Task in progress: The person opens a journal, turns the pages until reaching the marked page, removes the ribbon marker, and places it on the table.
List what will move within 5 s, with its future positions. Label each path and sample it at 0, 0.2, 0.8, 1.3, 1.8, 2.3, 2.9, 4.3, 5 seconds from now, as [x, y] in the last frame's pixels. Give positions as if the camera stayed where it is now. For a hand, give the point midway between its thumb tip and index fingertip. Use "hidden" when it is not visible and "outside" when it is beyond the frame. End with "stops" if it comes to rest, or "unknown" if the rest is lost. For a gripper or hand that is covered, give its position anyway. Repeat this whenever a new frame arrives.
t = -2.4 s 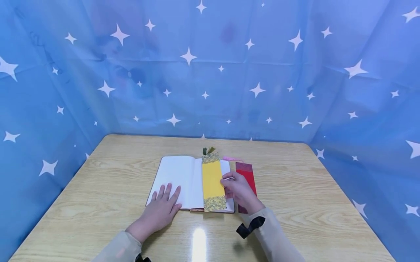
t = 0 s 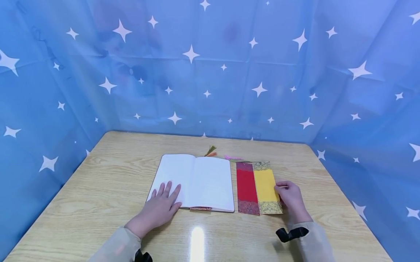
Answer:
right hand: [281, 187] [284, 189] [285, 192] [263, 183] [242, 182] [229, 194] [228, 198] [222, 186] [232, 179]

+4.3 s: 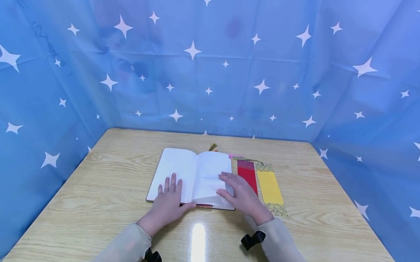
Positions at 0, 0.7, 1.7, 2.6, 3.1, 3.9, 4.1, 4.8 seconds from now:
left hand: [193, 191] [189, 183] [188, 188] [188, 192] [191, 191] [194, 191] [193, 191] [193, 186]
right hand: [223, 184] [233, 177] [232, 190] [230, 194] [230, 191] [227, 186] [227, 183] [231, 177]

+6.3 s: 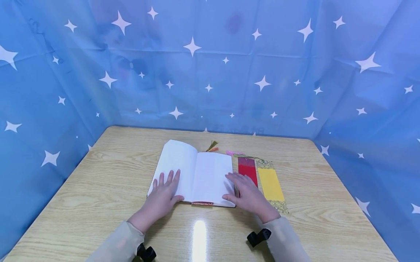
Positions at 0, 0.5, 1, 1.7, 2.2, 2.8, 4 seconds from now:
right hand: [229, 186] [231, 191] [230, 192] [228, 189] [226, 196] [227, 197] [217, 189]

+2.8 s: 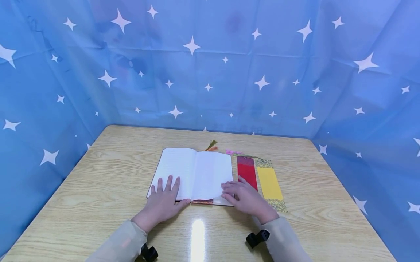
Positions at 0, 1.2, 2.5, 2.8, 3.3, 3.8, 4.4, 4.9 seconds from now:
red bookmark with orange tassel: [206, 201] [206, 201] [206, 201] [206, 201] [206, 201] [206, 201] [206, 201] [205, 176]
right hand: [226, 196] [216, 188] [221, 184] [220, 187] [220, 186] [221, 183] [220, 177] [219, 176]

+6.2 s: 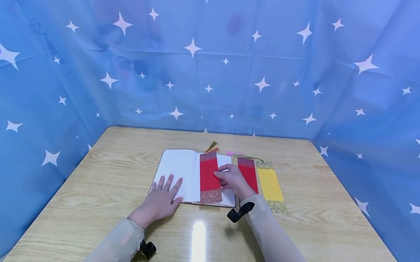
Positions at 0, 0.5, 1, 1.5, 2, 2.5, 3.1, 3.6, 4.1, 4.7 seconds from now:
red bookmark with orange tassel: [210, 175] [214, 174] [222, 169] [230, 170] [238, 171] [251, 169] [265, 170] [277, 176] [286, 180] [293, 185]
right hand: [221, 172] [226, 169] [234, 166] [242, 166] [251, 167] [265, 166] [279, 166] [291, 171] [299, 175] [306, 180]

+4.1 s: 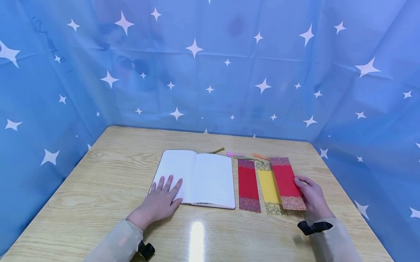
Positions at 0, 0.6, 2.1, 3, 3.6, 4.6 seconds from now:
red bookmark with orange tassel: [287, 182] [294, 188] stops
right hand: [300, 177] [306, 182] [294, 191] [272, 187] [255, 187] [235, 193]

